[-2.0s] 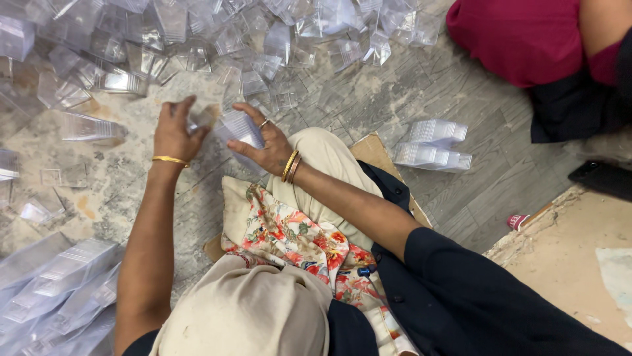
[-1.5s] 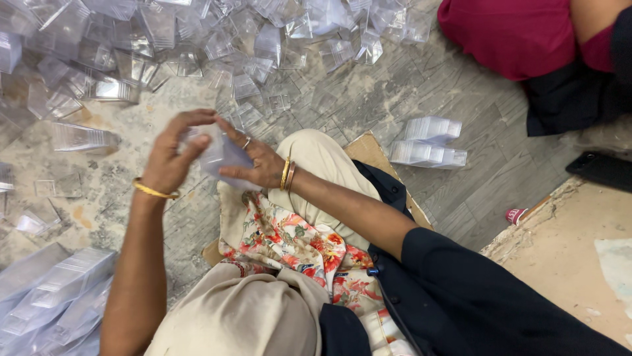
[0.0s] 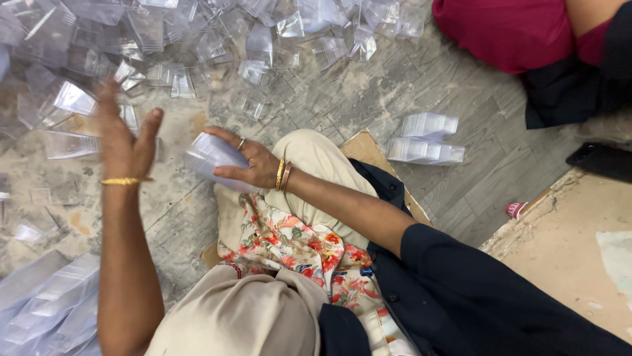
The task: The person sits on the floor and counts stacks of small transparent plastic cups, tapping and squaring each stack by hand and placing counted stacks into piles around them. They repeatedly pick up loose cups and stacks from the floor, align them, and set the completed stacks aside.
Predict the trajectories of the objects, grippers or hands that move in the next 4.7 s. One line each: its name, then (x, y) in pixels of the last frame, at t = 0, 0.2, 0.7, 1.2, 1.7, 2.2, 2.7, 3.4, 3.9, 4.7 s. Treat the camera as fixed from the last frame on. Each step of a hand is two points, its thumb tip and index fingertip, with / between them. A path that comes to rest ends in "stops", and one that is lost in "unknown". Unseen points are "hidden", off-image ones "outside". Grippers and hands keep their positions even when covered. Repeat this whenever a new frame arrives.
stack of clear plastic cups: (217, 161) (219, 157) (232, 147) (234, 148) (235, 159) (230, 164) (227, 166) (216, 167) (220, 167) (237, 162)
small stack of nested clear cups: (72, 145) (72, 145) (113, 135) hidden hidden hidden hidden hidden hidden hidden
left hand: (172, 118)/(135, 80) (169, 145)/(126, 108) (113, 116)/(95, 126) (209, 136)/(212, 143) (207, 158)/(203, 140) (204, 171)/(200, 159) (216, 172)/(206, 174) (210, 179)/(195, 180) (210, 178)/(185, 168) (219, 170)/(206, 160)
right hand: (217, 174)/(205, 131) (219, 170)/(209, 127) (231, 159)/(222, 117) (234, 160)/(222, 112) (236, 166)/(215, 134) (238, 171)/(212, 143) (239, 171)/(219, 149) (238, 173)/(214, 155) (241, 175)/(227, 152) (246, 180)/(217, 147)

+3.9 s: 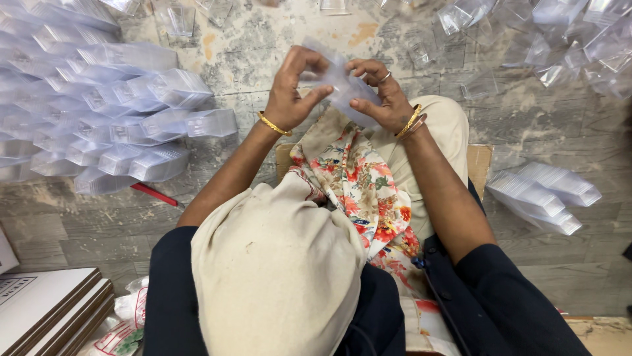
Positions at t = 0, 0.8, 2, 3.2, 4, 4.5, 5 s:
stack of clear plastic cups: (344, 85) (357, 92) (352, 87) (355, 87) (342, 81) (344, 80) (353, 79)
left hand: (330, 88)/(321, 63) (336, 88)/(333, 72) (351, 101)/(343, 91) (349, 94)/(338, 92) (335, 85)/(321, 87) (334, 85)/(321, 86) (346, 100)/(335, 93)
right hand: (352, 105)/(357, 77) (355, 112)/(354, 66) (361, 94)/(366, 66) (363, 89)/(366, 69) (364, 95)/(369, 75) (353, 102)/(367, 69) (351, 108)/(365, 55)

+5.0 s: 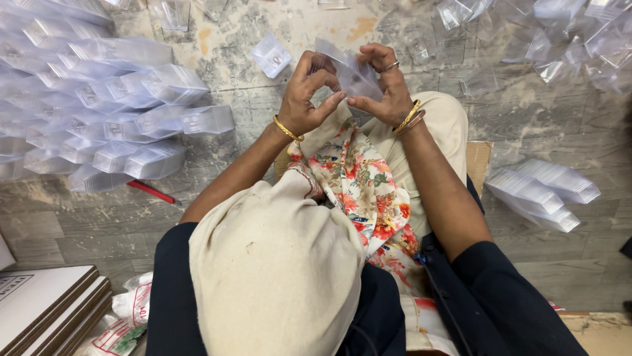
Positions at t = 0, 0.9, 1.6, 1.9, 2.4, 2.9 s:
stack of clear plastic cups: (352, 75) (358, 82) (355, 87) (349, 90) (232, 56) (213, 56)
left hand: (344, 96)/(333, 89) (286, 70)/(275, 53) (360, 122)/(356, 63) (345, 122)/(354, 71) (255, 62)/(218, 57) (291, 88)/(279, 59)
right hand: (349, 104)/(363, 50) (358, 88)/(359, 49) (361, 79)/(355, 40) (379, 56)/(345, 58) (349, 89)/(341, 72) (350, 90)/(342, 74)

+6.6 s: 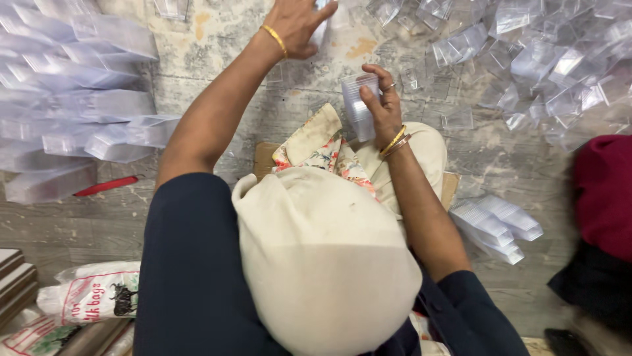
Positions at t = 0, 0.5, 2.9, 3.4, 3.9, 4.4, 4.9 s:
stack of clear plastic cups: (361, 106) (363, 105) (358, 107) (350, 99) stops
left hand: (315, 40)/(332, 2) (320, 37)/(313, 4) unknown
right hand: (361, 90)/(365, 68) (358, 89)/(369, 65) (346, 109)/(366, 56) (341, 110)/(355, 59) (347, 104)/(358, 57) (349, 97)/(354, 76) (351, 98)/(354, 68)

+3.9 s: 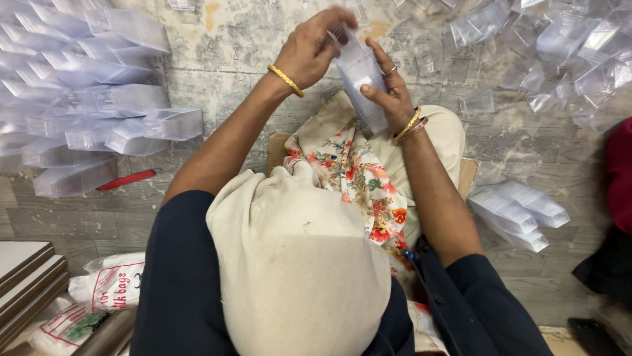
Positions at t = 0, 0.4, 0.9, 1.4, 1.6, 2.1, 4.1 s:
stack of clear plastic cups: (362, 84) (359, 82) (362, 86) (368, 85) (364, 83) (362, 85) (375, 88)
left hand: (340, 52)/(350, 28) (348, 72)/(338, 64) (344, 64)/(336, 45) (268, 18)/outside (317, 36)/(312, 20) (341, 72)/(345, 64) (260, 7)/(263, 0)
right hand: (360, 91)/(370, 41) (362, 84)/(367, 62) (364, 85)/(367, 53) (370, 96)/(375, 42) (365, 93)/(369, 46) (362, 94)/(363, 56) (384, 86)/(381, 55)

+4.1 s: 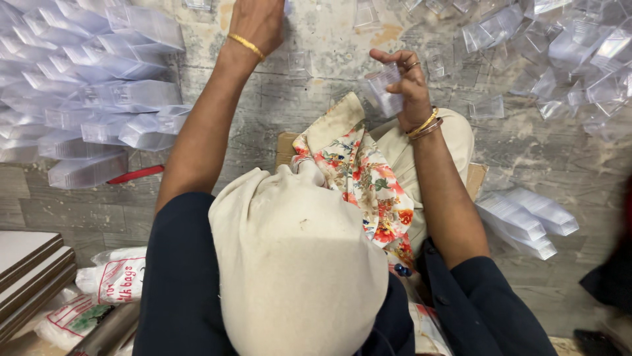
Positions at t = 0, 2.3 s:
short stack of clear plastic cups: (283, 8) (232, 18)
left hand: (272, 9)/(276, 2) (260, 17)/outside
right hand: (393, 89)/(391, 58) (388, 74)/(395, 59)

